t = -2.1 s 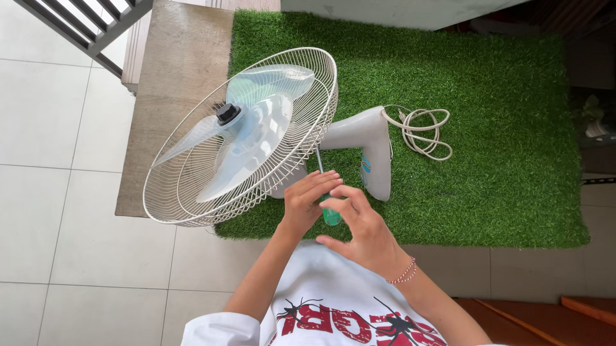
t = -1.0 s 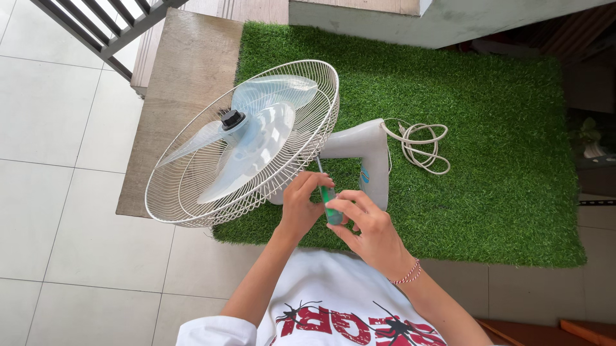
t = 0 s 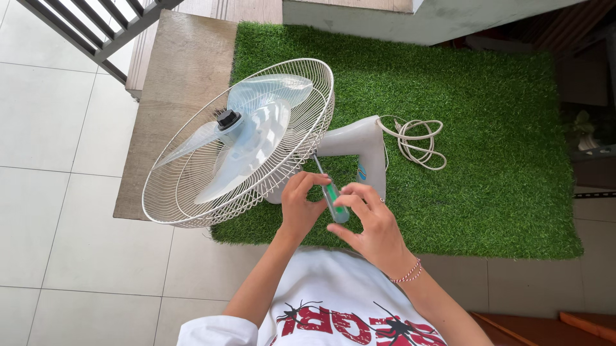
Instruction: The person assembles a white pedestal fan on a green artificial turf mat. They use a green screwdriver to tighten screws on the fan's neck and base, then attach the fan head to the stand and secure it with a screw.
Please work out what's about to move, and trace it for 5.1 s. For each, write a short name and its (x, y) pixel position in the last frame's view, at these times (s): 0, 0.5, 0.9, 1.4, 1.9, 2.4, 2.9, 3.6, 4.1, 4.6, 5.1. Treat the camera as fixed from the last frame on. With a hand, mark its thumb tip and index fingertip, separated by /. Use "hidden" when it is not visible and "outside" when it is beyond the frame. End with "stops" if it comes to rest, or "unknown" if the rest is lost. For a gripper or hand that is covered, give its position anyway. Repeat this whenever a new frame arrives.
green-handled screwdriver: (329, 191) (326, 191) (330, 190) (333, 192) (334, 190) (331, 193) (334, 187) (337, 188) (342, 185) (337, 188) (335, 189)
left hand: (331, 192)/(327, 179) (330, 192)/(333, 176) (331, 194)/(338, 173) (333, 197)/(339, 177) (333, 195)/(338, 176) (331, 200)/(340, 178) (334, 201)/(338, 174) (332, 193)/(337, 173) (309, 174)/(308, 162) (311, 151)/(315, 158) (306, 149)/(319, 158)
right hand: (332, 226)/(339, 203) (326, 231)/(332, 203) (343, 221)/(332, 207) (346, 222)/(335, 207) (342, 220)/(335, 203) (341, 224)/(334, 203) (340, 218)/(341, 198) (345, 220)/(338, 202) (357, 216)/(348, 208) (353, 224)/(344, 215) (355, 228)/(343, 229)

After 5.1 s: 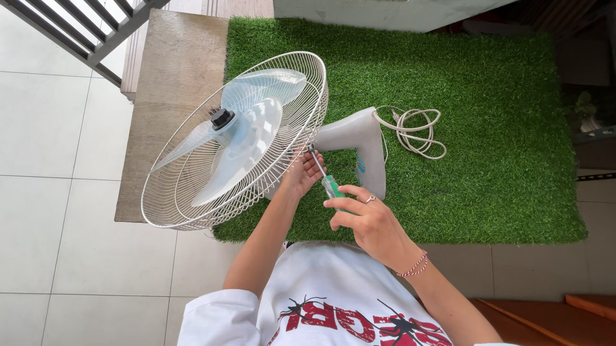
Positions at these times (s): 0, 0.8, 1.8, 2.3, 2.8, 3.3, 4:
green-handled screwdriver: (330, 185) (339, 180) (324, 185) (328, 184) (321, 193) (324, 191) (318, 198)
left hand: (301, 145)/(315, 154) (302, 150)/(321, 153) (319, 191)/(326, 169) (322, 192)/(327, 175) (319, 192)/(323, 177) (323, 197)/(332, 181) (323, 196)/(328, 181)
right hand: (352, 223)/(340, 225) (347, 203)/(349, 185) (324, 218)/(315, 208) (339, 218)/(326, 197) (309, 227)/(329, 183) (320, 221)/(321, 209) (321, 246)/(319, 212)

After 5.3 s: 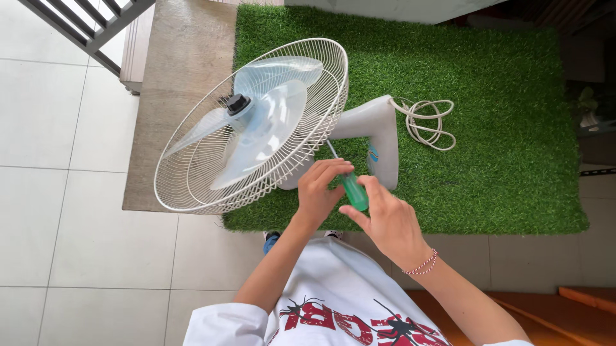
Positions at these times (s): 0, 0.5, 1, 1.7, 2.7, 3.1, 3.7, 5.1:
green-handled screwdriver: (347, 180) (334, 173) (334, 174) (336, 172) (345, 166) (345, 164) (340, 177) (466, 219)
left hand: (341, 183)/(349, 166) (345, 185)/(355, 168) (342, 186)/(355, 169) (343, 179)/(354, 159) (319, 179)/(317, 156) (323, 163)/(325, 136) (323, 164)/(328, 144) (416, 207)/(419, 187)
right hand: (348, 212)/(362, 184) (336, 216)/(360, 171) (350, 211)/(338, 199) (341, 212)/(357, 175) (361, 200)/(359, 176) (346, 193)/(349, 169) (355, 222)/(343, 211) (458, 250)/(459, 238)

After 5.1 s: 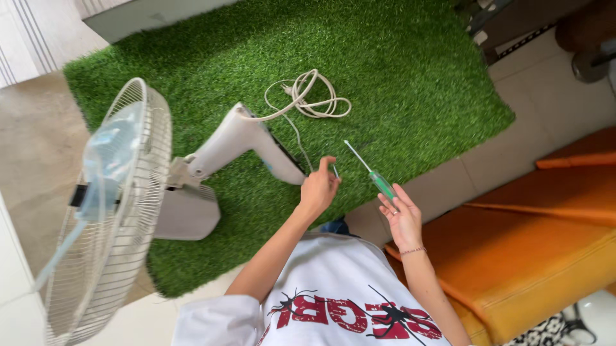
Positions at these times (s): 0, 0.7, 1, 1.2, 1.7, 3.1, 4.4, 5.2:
green-handled screwdriver: (374, 176) (364, 147) (346, 144) stops
fan head with wire guard and blue blades: (120, 202) (120, 202) (120, 202) (115, 212) (155, 199) (138, 190) (154, 192) (140, 190)
white fan stand with power cord: (244, 137) (244, 137) (244, 137) (244, 137) (254, 132) (244, 129) (275, 167) (253, 174)
silver screw: (335, 171) (334, 157) stops
left hand: (338, 181)/(331, 161) (334, 181)/(322, 167) (224, 227)/(207, 237) (204, 224)/(163, 240) (209, 225)/(209, 221) (178, 218)/(186, 223) (161, 232)/(171, 218) (163, 217)/(160, 211)
right hand: (395, 198)/(394, 185) (376, 171)/(378, 148) (351, 154)/(350, 130) (304, 164)/(296, 135) (264, 131)/(268, 115) (254, 147)/(248, 101) (267, 188)/(259, 166) (285, 157)/(281, 141)

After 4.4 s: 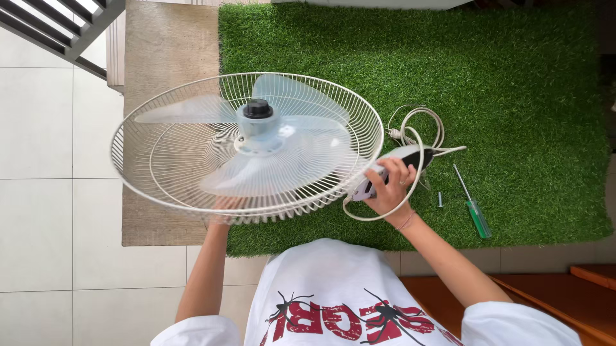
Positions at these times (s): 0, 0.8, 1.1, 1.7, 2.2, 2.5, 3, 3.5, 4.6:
fan head with wire guard and blue blades: (252, 146) (236, 136) (229, 137) (233, 145) (204, 123) (211, 126) (229, 114) (249, 131) (242, 136)
white fan stand with power cord: (377, 178) (361, 178) (357, 172) (351, 178) (427, 143) (455, 143) (421, 180) (397, 201) (376, 182)
left hand: (232, 180)/(242, 171) (237, 167)/(233, 158) (233, 166)/(227, 157) (239, 175)/(233, 169) (236, 171)/(230, 165) (238, 169)/(231, 163) (248, 161)/(236, 153) (260, 168)/(240, 154) (139, 185)/(142, 161)
right hand: (354, 190)/(364, 170) (406, 180)/(404, 160) (349, 158)/(348, 139) (312, 151)/(310, 142) (392, 137)/(368, 112) (401, 142)/(377, 98) (376, 176)/(376, 136) (349, 198)/(343, 165) (353, 95)/(346, 93)

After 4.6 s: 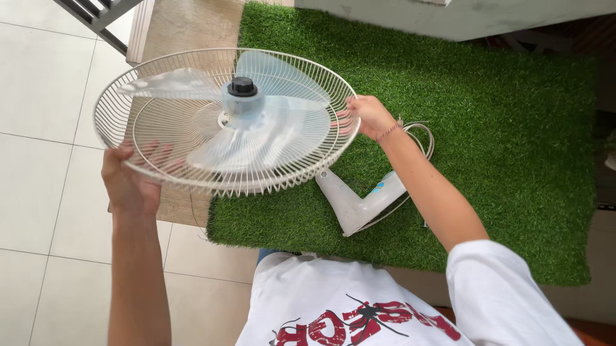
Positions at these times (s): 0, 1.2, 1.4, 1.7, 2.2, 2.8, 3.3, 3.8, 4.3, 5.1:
fan head with wire guard and blue blades: (232, 121) (277, 62) (276, 64) (262, 59) (262, 61) (272, 57) (271, 59) (271, 58) (274, 57) (266, 57)
white fan stand with power cord: (358, 210) (358, 210) (358, 210) (358, 210) (353, 197) (347, 201) (335, 197) (330, 198) (322, 212) (311, 212)
left hand: (126, 149)/(136, 130) outside outside outside outside outside outside outside outside outside
right hand: (349, 104)/(344, 101) (306, 171)/(325, 163) (300, 172)/(323, 164) (318, 189)/(328, 166) (323, 206)/(339, 171) (313, 202)/(338, 172) (364, 169)/(394, 162) (383, 162)/(397, 158) (294, 228)/(348, 223) (280, 229)/(320, 208)

